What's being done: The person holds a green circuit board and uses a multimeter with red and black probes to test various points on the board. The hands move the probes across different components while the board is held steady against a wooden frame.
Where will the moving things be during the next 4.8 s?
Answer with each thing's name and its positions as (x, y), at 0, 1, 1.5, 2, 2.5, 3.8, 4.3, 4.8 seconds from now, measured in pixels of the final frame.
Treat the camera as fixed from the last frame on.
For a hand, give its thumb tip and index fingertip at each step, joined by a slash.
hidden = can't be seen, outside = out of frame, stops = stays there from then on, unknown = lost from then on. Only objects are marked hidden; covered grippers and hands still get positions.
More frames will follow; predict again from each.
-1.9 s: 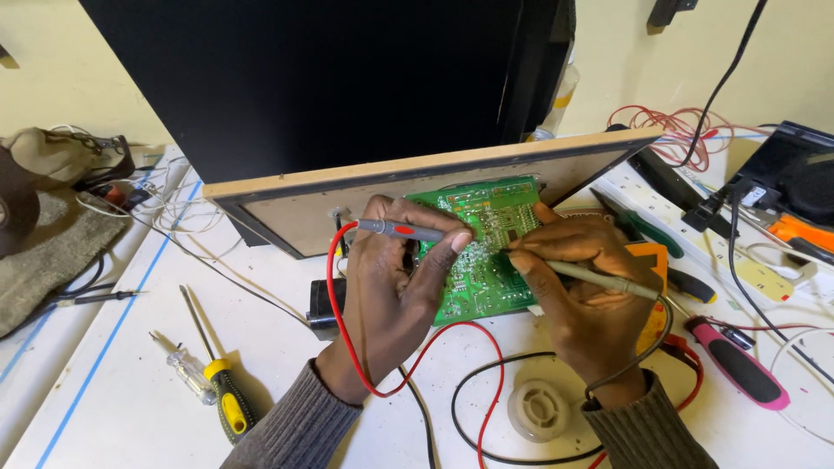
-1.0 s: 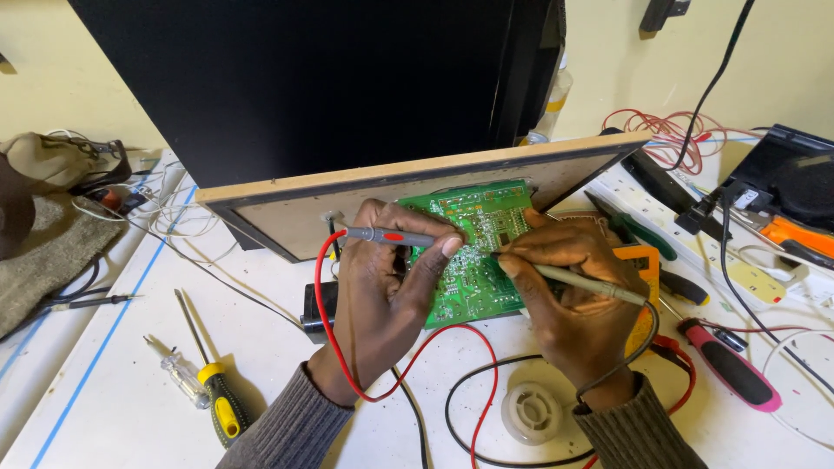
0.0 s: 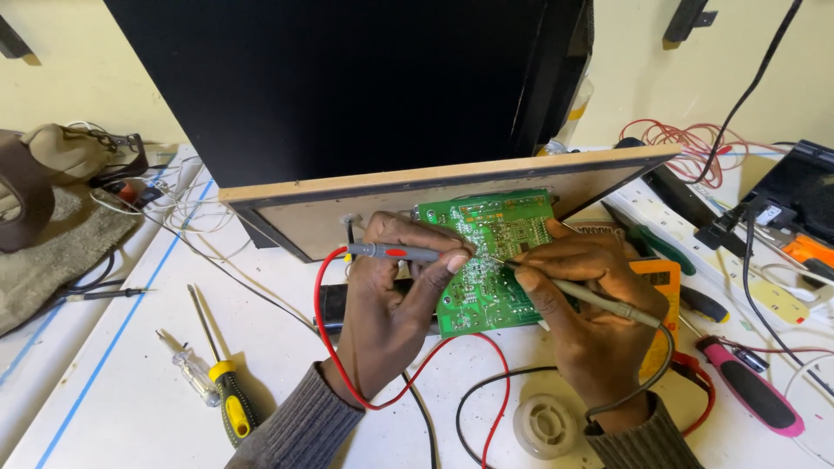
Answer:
left hand: (462, 255)/(460, 247) (448, 242)/(451, 244) (453, 244)/(455, 243) (457, 243)/(461, 251) (450, 244)/(454, 241) (461, 240)/(465, 244) stops

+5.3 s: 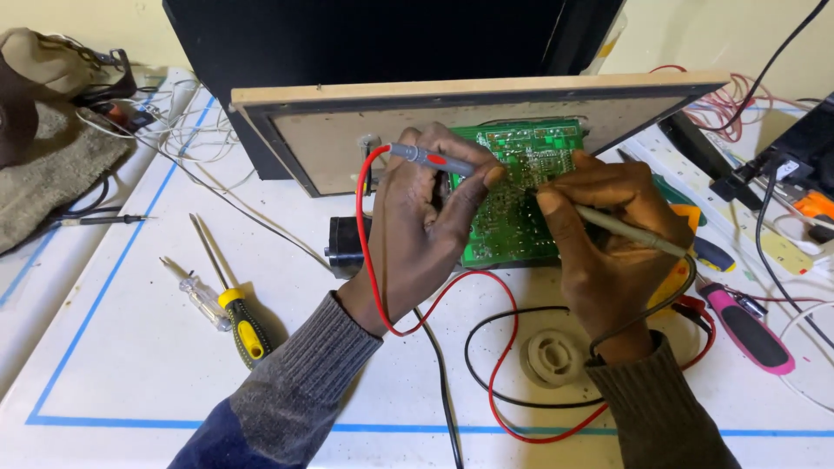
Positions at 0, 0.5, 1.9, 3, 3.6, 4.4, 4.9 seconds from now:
grey multimeter probe with red lead: (442, 162) (441, 162) (453, 157) (450, 156) (455, 159) stops
left hand: (491, 166)/(492, 169) (492, 164)/(494, 169) (501, 159)/(496, 163) (500, 159)/(502, 164) (501, 165)/(504, 169) stops
right hand: (550, 187)/(562, 195) (550, 188)/(564, 196) (552, 189)/(566, 197) (564, 193)/(575, 203) (564, 197)/(580, 211) (560, 194)/(578, 208) (558, 193)/(575, 205)

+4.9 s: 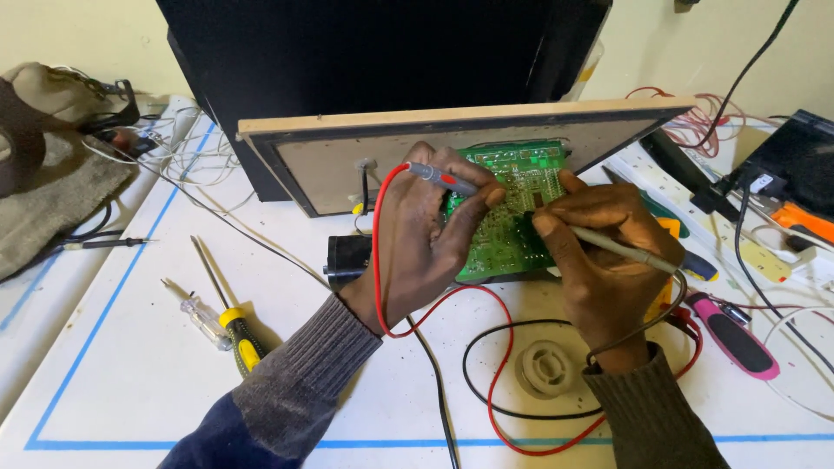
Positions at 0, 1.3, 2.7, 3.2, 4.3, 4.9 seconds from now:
grey multimeter probe with red lead: (451, 181) (449, 175) (445, 177) (457, 268) (444, 239) (443, 244)
grey multimeter probe with black lead: (603, 241) (606, 242) (609, 239) (513, 245) (510, 183) (503, 191)
black power cord: (742, 76) (742, 76) (742, 76) (742, 76) (761, 92) (778, 50)
left hand: (494, 187)/(497, 193) (490, 183)/(493, 187) (488, 183)/(496, 184) (537, 269)/(542, 183) (509, 205)/(521, 187) (510, 211)/(516, 197)
right hand: (544, 211)/(559, 221) (549, 213)/(563, 223) (550, 213)/(564, 215) (538, 249)/(522, 203) (618, 131)/(614, 117) (637, 137)/(623, 120)

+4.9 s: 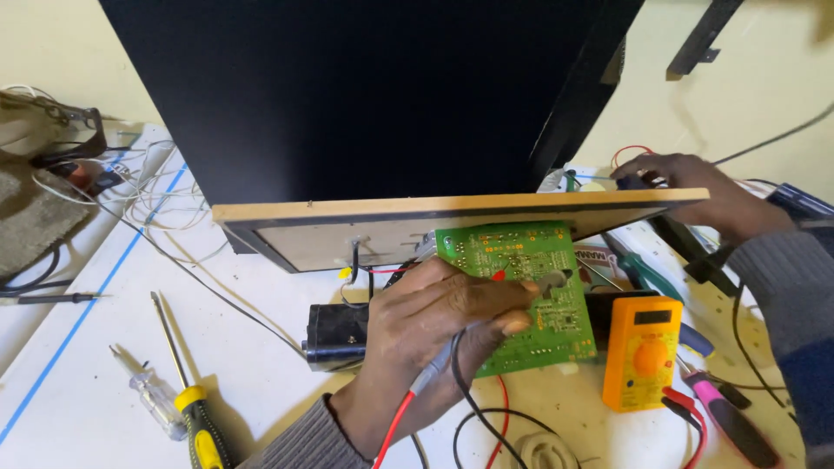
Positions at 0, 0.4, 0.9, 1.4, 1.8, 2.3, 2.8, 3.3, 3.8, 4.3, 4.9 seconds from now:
grey multimeter probe with red lead: (447, 352) (447, 358) (451, 353) (450, 355) (454, 355) (445, 351) (443, 349) (457, 346) (447, 319) (435, 282) (433, 275)
grey multimeter probe with black lead: (517, 294) (518, 297) (521, 294) (523, 295) (527, 294) (522, 292) (521, 298) (522, 307) (618, 343) (632, 322) (619, 334)
black power cord: (779, 135) (766, 105) (766, 109) (770, 101) (781, 115) (759, 101) (769, 124) stops
left hand: (527, 321)/(531, 301) (529, 319)/(533, 296) (526, 321)/(536, 299) (523, 320)/(533, 296) (527, 319)/(535, 297) (522, 318)/(534, 289) (530, 321)/(535, 290) (540, 331)/(541, 294) (493, 296)/(522, 275) (482, 290)/(489, 276) (467, 281)/(477, 276)
right hand: (631, 198)/(616, 178) (629, 207)/(613, 190) (638, 203)/(612, 186) (624, 205)/(605, 195) (631, 201)/(604, 198) (620, 210)/(617, 208) (659, 190)/(655, 172) (548, 312)/(535, 265) (592, 321)/(568, 291) (629, 312)/(613, 302) (567, 315)/(570, 312)

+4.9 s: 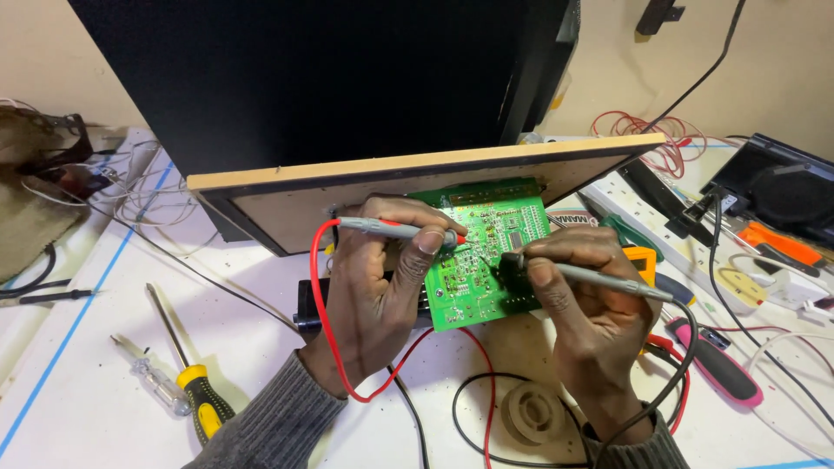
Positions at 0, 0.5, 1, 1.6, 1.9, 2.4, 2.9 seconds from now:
grey multimeter probe with red lead: (401, 231) (401, 229) (402, 228) (405, 230) (406, 231) (375, 228) (389, 321)
grey multimeter probe with black lead: (582, 275) (574, 284) (573, 282) (575, 280) (574, 279) (591, 262) (437, 275)
left hand: (430, 230)/(444, 230) (433, 229)/(438, 231) (437, 226)/(442, 231) (443, 230)/(448, 235) (443, 230)/(450, 238) (412, 221)/(439, 220) (461, 272)/(470, 259)
right hand: (534, 263)/(538, 260) (521, 267)/(529, 267) (517, 266)/(526, 265) (514, 262)/(525, 267) (515, 261)/(528, 267) (561, 252)/(570, 251) (526, 289)/(527, 248)

